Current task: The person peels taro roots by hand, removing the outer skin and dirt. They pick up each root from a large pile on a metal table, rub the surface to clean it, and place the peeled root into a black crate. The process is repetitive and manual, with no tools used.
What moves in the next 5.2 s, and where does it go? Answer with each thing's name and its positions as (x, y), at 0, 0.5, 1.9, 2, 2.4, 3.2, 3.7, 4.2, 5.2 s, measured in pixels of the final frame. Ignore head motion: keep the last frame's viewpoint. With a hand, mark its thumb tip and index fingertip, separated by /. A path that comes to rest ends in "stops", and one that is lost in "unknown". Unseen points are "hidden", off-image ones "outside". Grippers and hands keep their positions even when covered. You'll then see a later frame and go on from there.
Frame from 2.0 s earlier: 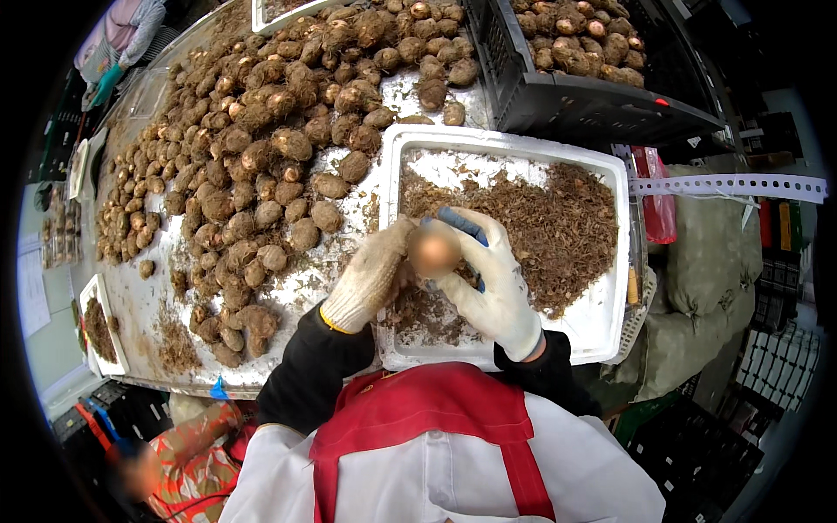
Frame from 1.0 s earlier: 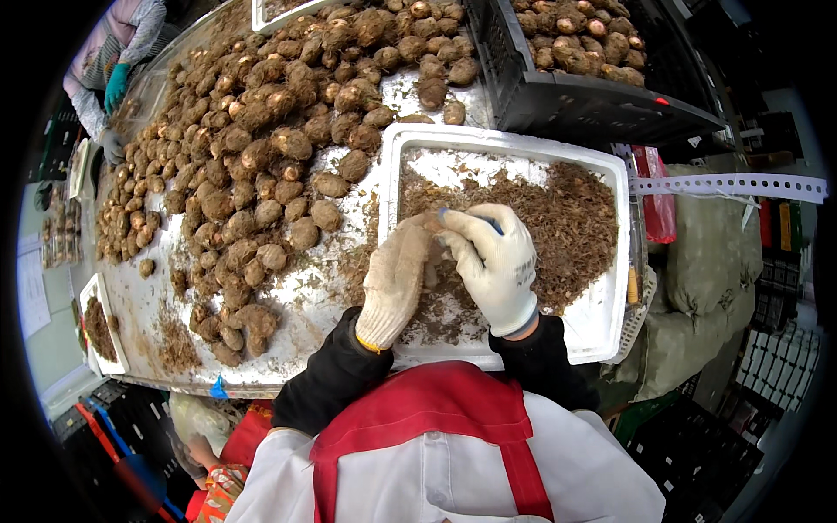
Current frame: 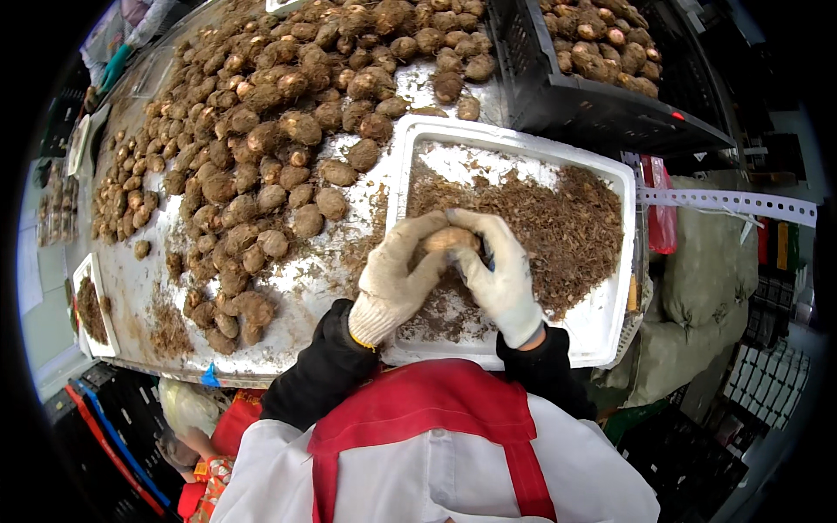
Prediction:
small brown taro root: (447, 241) (229, 160) hidden hidden hidden hidden hidden hidden hidden
hairy brown taro root: (371, 85) (371, 85) (455, 218) (457, 229) (457, 241) (471, 259) (476, 249) (465, 268) (444, 212)
left hand: (438, 253)/(436, 218) (208, 173)/(229, 162) (434, 214)/(443, 189) (436, 217)/(437, 197) (443, 230)/(448, 217) (460, 277)/(475, 227) (458, 233)/(464, 206) (481, 239)/(483, 202) (398, 156)/(419, 142)
right hand: (468, 239)/(463, 217) (490, 238)/(480, 221) (475, 224)/(467, 198) (478, 225)/(467, 206) (493, 224)/(464, 225) (489, 243)/(466, 221) (468, 260)/(474, 216) (429, 300)/(426, 263) (451, 227)/(455, 197)

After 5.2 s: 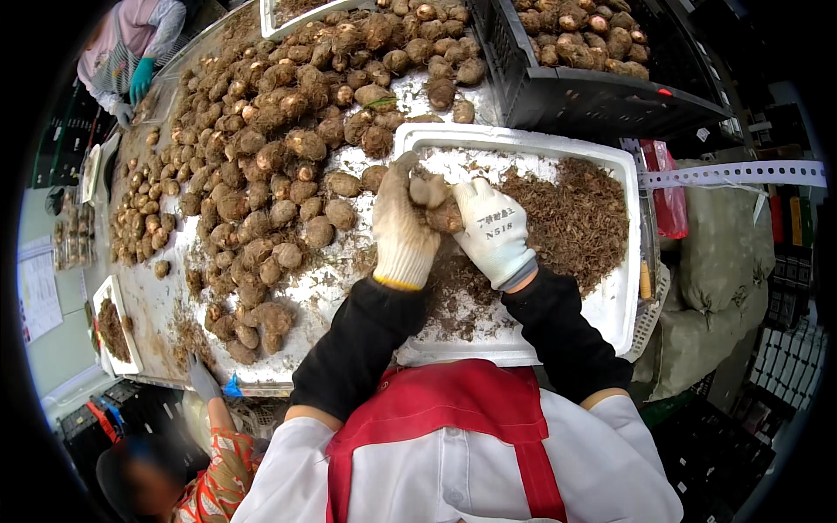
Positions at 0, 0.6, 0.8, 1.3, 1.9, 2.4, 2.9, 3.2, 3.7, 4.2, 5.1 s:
hairy brown taro root: (445, 213) (448, 213) (447, 205) (461, 228) (465, 233) (464, 238) (453, 236) (453, 230) (443, 224) (454, 244) (445, 276)
left hand: (394, 162)/(414, 148) (436, 179)/(437, 170) (439, 217)/(447, 171) (453, 211)/(461, 189) (438, 218)/(440, 199) (435, 222)/(440, 191) (440, 252)/(426, 255) (410, 221)/(402, 176) (419, 236)/(425, 209) (427, 248)/(431, 226) (434, 258)/(436, 254)
right hand: (453, 227)/(454, 197) (460, 223)/(456, 204) (463, 217)/(457, 200) (466, 228)/(464, 211) (457, 249)/(461, 215) (446, 272)/(436, 249) (435, 262)/(444, 234) (436, 253)/(456, 232) (454, 257)/(461, 204) (456, 262)/(448, 221) (456, 283)/(442, 255)

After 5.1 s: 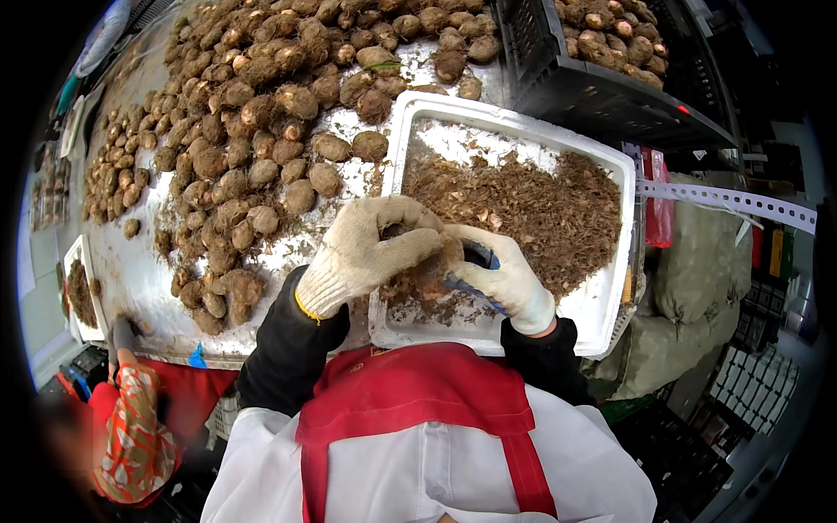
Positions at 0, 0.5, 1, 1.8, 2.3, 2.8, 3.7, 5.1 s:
hairy brown taro root: (435, 259) (440, 257) (443, 250) (412, 237) (127, 186) hidden hidden hidden
oblong taro root with pale tip: (377, 59) (377, 59) (377, 59) (377, 59) (377, 59) (379, 66) (447, 201) (450, 242)
left hand: (428, 239)/(428, 235) (431, 243)/(433, 244) (420, 248)/(425, 249) (391, 229)/(405, 232) (123, 187)/(126, 175) (358, 74)/(394, 49) (442, 194)/(444, 182) (439, 271)/(448, 216)
right hand: (447, 267)/(433, 236) (443, 278)/(437, 229) (441, 275)/(446, 223) (430, 258)/(430, 214) (450, 262)/(452, 230) (440, 278)/(437, 243) (462, 214)/(472, 173) (480, 237)/(470, 209)

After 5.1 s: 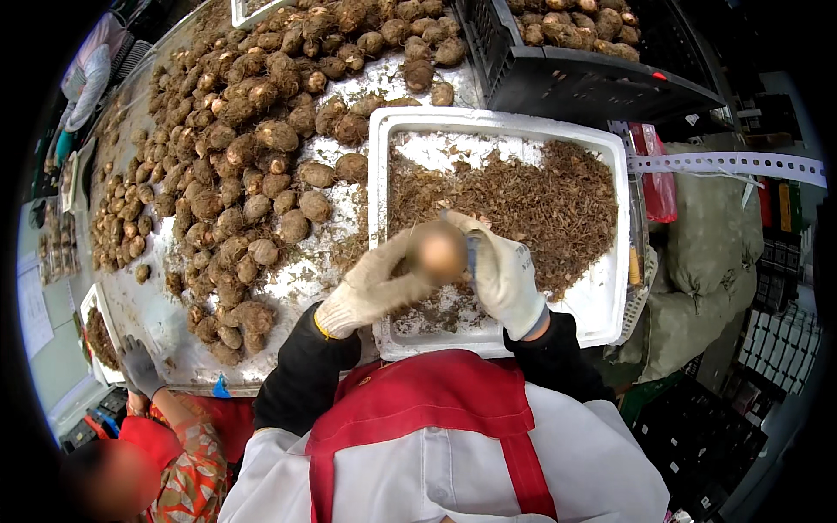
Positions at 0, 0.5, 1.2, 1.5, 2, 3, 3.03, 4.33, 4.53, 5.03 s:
oblong taro root with pale tip: (438, 251) (429, 250) (439, 264) (436, 280) (474, 296) (393, 245) (400, 241) hidden hidden hidden
left hand: (431, 281)/(435, 226) (425, 272)/(430, 230) (430, 265)/(425, 241) (420, 267)/(421, 226) (396, 255)/(390, 218) (359, 223)/(402, 240) (362, 219)/(408, 239) (249, 80)/(250, 73) (297, 62)/(289, 47) (277, 106)/(256, 81)
right hand: (465, 242)/(453, 216) (450, 248)/(449, 224) (453, 297)/(459, 283) (470, 312)/(485, 260) (518, 302)/(462, 251) (458, 231)/(459, 207) (440, 243)/(443, 205) (473, 275)/(457, 263) (470, 276)/(454, 263) (460, 279)/(446, 267)

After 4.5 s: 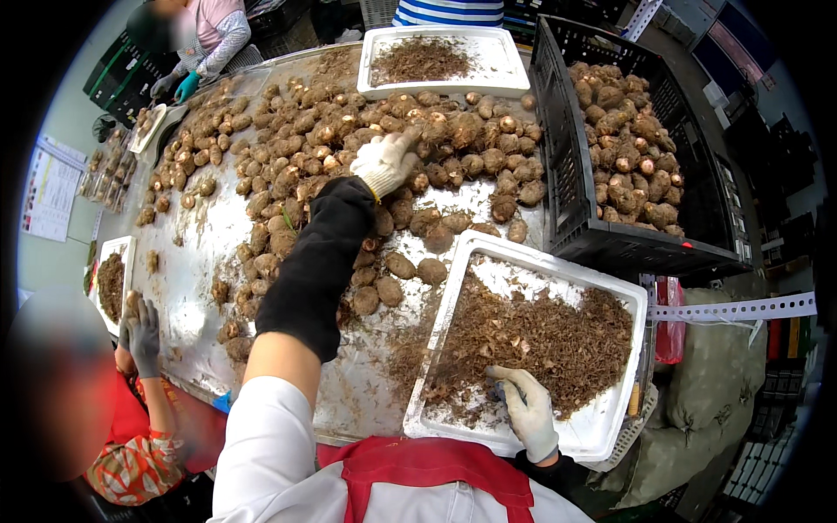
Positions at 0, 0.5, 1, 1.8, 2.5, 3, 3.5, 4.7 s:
large hairy taro root: hidden hidden (360, 166) (485, 335) (500, 350) (519, 368) (521, 396) (494, 382)
left hand: (413, 158)/(408, 139) (383, 188)/(372, 157) (352, 197)/(370, 166) (471, 335)/(477, 296) (490, 342)/(498, 336) (502, 360)/(503, 343) (495, 361)/(499, 355) (491, 404)/(500, 352)
right hand: (505, 385)/(495, 372) (497, 386)/(488, 374) (492, 384)/(482, 371) (466, 365)/(500, 300) (489, 360)/(526, 320) (502, 390)/(543, 335) (505, 415)/(541, 366) (504, 401)/(515, 379)

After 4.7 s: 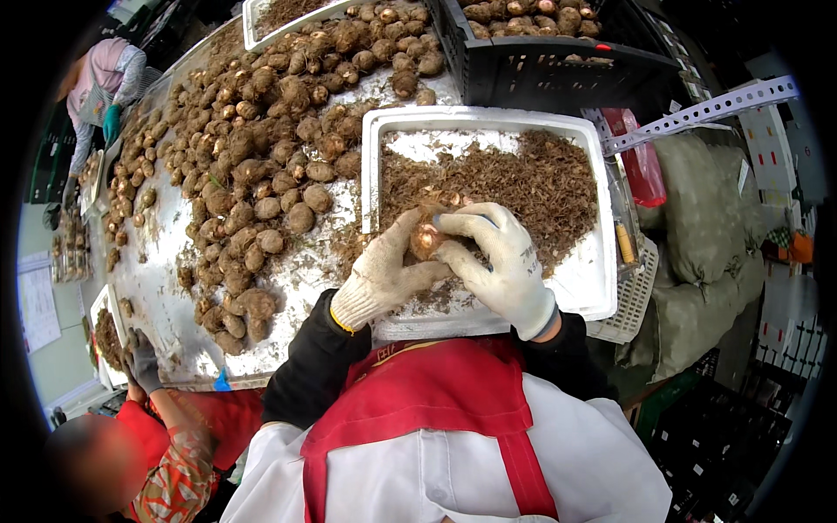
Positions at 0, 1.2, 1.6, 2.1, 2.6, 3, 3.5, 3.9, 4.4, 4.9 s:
large hairy taro root: (430, 241) (430, 243) (429, 239) (425, 232) (423, 222) (425, 219) (424, 300) (435, 280) (426, 199) (447, 207)
left hand: (441, 269)/(432, 211) (443, 263)/(419, 199) (444, 258)/(421, 206) (435, 262)/(417, 195) (431, 230)/(423, 191) (453, 207)/(457, 202) (441, 261)/(463, 265) (430, 242)/(441, 233) (398, 133)/(409, 147) (440, 172)/(448, 157)
right hand: (444, 255)/(447, 226) (452, 227)/(449, 211) (445, 240)/(442, 219) (451, 228)/(450, 217) (431, 259)/(450, 192) (413, 263)/(418, 228) (398, 305)/(388, 253) (435, 320)/(391, 276) (446, 219)/(448, 194) (434, 232)/(448, 202)

